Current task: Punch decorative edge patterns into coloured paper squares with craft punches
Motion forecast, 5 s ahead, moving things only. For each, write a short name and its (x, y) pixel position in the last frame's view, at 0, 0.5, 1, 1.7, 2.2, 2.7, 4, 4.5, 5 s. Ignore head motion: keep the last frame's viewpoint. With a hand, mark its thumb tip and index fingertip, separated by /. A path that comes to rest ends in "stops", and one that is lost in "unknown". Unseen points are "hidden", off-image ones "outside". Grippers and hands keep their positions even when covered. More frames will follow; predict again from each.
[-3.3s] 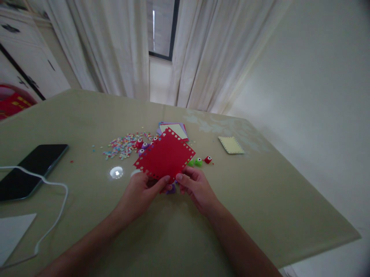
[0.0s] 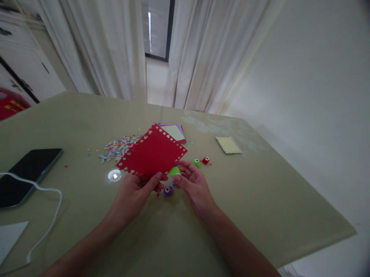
red paper square with punched edges: (153, 153) (155, 155) (160, 159) (162, 159) (153, 151) (152, 149) (235, 134) (225, 143) (231, 146)
green craft punch: (175, 172) (176, 173) (174, 175) (174, 176) (177, 173) (196, 164) (195, 172) stops
left hand: (163, 174)/(163, 181) (163, 175)/(163, 183) (166, 179)/(166, 188) (167, 180)/(167, 186) (162, 173)/(163, 179) (162, 169)/(161, 177) (166, 178)/(165, 180) (172, 191)/(174, 180) (165, 183)/(169, 175)
right hand: (173, 176)/(177, 163) (173, 176)/(178, 163) (170, 180)/(171, 171) (169, 180)/(170, 171) (174, 178)/(177, 168) (191, 164)/(191, 162) (244, 136)/(241, 142) (227, 137)/(233, 132) (169, 145)/(169, 141)

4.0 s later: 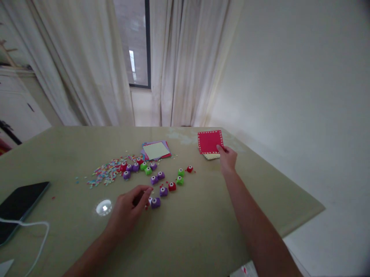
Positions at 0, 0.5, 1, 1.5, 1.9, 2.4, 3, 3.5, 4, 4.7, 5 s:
red paper square with punched edges: (210, 142) (206, 150) (211, 152) stops
pale green paper square: (156, 150) (156, 150) (151, 151) (154, 151) (168, 143) (208, 154) (203, 153) (202, 156) (202, 156) (197, 163) (198, 163)
red craft punch: (172, 186) (172, 186) (172, 186) (172, 186) (172, 186) (175, 185) (186, 176) stops
bunch of purple, green and red craft punches: (164, 187) (164, 187) (164, 187) (163, 187) (162, 186) (176, 182) (183, 173) (184, 172) (185, 170) (183, 171) (182, 171)
left hand: (152, 190)/(152, 193) (160, 203)/(161, 193) (154, 197)/(157, 188) (156, 197)/(163, 186) (155, 194)/(158, 181) (177, 189)/(177, 172) (189, 176)/(178, 161) (191, 175)/(180, 161) (192, 172)/(179, 157) (191, 170)/(180, 155) (176, 166)/(176, 165)
right hand: (218, 142)/(217, 147) (207, 145)/(211, 140) (156, 161)/(157, 157) (158, 161)/(159, 155) (178, 142)/(177, 142) (203, 158)/(203, 157) (197, 161)/(197, 160) (196, 162)/(196, 162) (195, 163)/(195, 162) (197, 164)/(196, 160) (198, 163)/(198, 162)

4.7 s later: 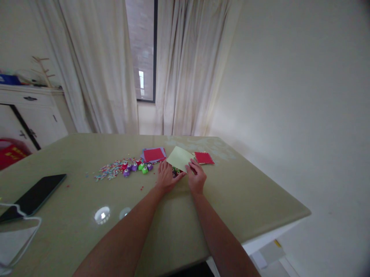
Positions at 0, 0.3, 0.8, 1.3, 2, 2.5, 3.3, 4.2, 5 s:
pale green paper square: (180, 158) (179, 158) (165, 166) (163, 167) (162, 178) (170, 171) (155, 179) (106, 155) (98, 152)
bunch of purple, green and red craft punches: (176, 172) (175, 172) (175, 172) (175, 172) (175, 172) (175, 172) (175, 172) (173, 162) (176, 169)
bunch of purple, green and red craft punches: (136, 168) (136, 168) (136, 168) (136, 168) (136, 168) (136, 168) (136, 168) (136, 168) (124, 169)
left hand: (182, 171)/(174, 159) (168, 166)/(170, 167) (151, 178)/(152, 184) (153, 184)/(153, 192) (152, 193)/(153, 199) (151, 188)/(154, 191) (145, 181)/(146, 185) (105, 164)/(100, 167) (96, 161)/(92, 164)
right hand: (187, 165)/(187, 163) (187, 164)/(188, 164) (163, 173)/(165, 174) (162, 177)/(165, 178) (152, 185)/(155, 189) (157, 183)/(157, 184) (152, 197)/(154, 187) (169, 168)/(169, 165) (119, 169)/(121, 164)

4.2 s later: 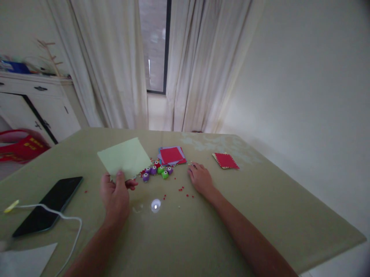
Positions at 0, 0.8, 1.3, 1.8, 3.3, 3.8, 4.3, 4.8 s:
pale green paper square: (125, 158) (116, 154) (119, 153) (121, 153) (164, 178) (159, 168) (164, 172) (166, 170)
red craft punch: (157, 164) hidden hidden hidden (190, 181) (188, 186) (180, 187) (178, 191)
bunch of purple, green and red craft punches: (194, 165) (199, 174) stops
bunch of purple, green and red craft punches: (156, 171) (142, 171) (140, 187) (145, 186) (160, 194) (160, 194) (160, 194) hidden
left hand: (125, 169)/(119, 172) (115, 166)/(111, 168) (118, 165)/(117, 171) (128, 166)/(122, 168) (159, 180)/(156, 185) (159, 182)/(157, 183) (158, 182)/(155, 187) (165, 183)/(163, 183)
right hand: (189, 171)/(188, 167) (138, 171)/(138, 165) (134, 191)/(141, 182) (144, 190)/(145, 183) (187, 187)/(185, 179) (187, 183)/(184, 183) (178, 192)/(177, 181) (173, 202)/(175, 189)

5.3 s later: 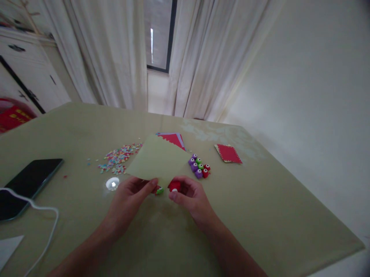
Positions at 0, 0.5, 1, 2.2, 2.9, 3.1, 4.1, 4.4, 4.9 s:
pale green paper square: (158, 160) (162, 166) (162, 165) (163, 165) (165, 167) (165, 167) (152, 161) (150, 159) (141, 154)
red craft punch: (175, 186) (177, 185) (173, 189) (172, 191) (172, 191) (172, 191) (178, 185) (190, 175) (187, 175)
left hand: (159, 180)/(158, 179) (165, 185)/(163, 192) (167, 187)/(164, 195) (167, 188)/(166, 189) (167, 188)/(167, 190) (167, 189)/(166, 192) (158, 180)/(157, 186) (156, 177)/(156, 181) (149, 172)/(150, 177)
right hand: (168, 195)/(171, 182) (173, 188)/(175, 181) (170, 191)/(171, 188) (168, 196)/(169, 190) (167, 196)/(169, 190) (166, 195)/(168, 191) (173, 184)/(176, 180) (183, 177)/(187, 172) (179, 176)/(180, 168)

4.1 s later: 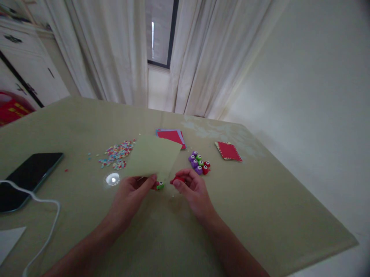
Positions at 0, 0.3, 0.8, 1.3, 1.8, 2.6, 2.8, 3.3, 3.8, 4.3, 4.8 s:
pale green paper square: (153, 157) (150, 155) (142, 149) (142, 149) (148, 154) (159, 162) (159, 163) (161, 164) (160, 163) (160, 167) (149, 160)
red craft punch: (179, 181) (190, 171) stops
green craft punch: (161, 185) (161, 185) (161, 185) (168, 185) (173, 180) (176, 181) (173, 184) (173, 185) (172, 184) (174, 185) (188, 172)
left hand: (159, 175)/(158, 182) (157, 173)/(156, 177) (150, 168)/(150, 172) (149, 168)/(148, 174) (154, 172)/(153, 182) (162, 183)/(162, 186) (164, 183)/(163, 187) (166, 184)/(164, 189) (167, 184)/(166, 187) (167, 184)/(166, 189) (159, 177)/(157, 187)
right hand: (173, 180)/(177, 176) (183, 173)/(187, 169) (179, 172)/(181, 164) (165, 190)/(164, 184) (166, 188)/(170, 178) (172, 183)/(175, 177) (171, 183)/(172, 182) (173, 180)/(171, 185) (173, 180)/(171, 185) (171, 181)/(171, 185) (181, 172)/(186, 168)

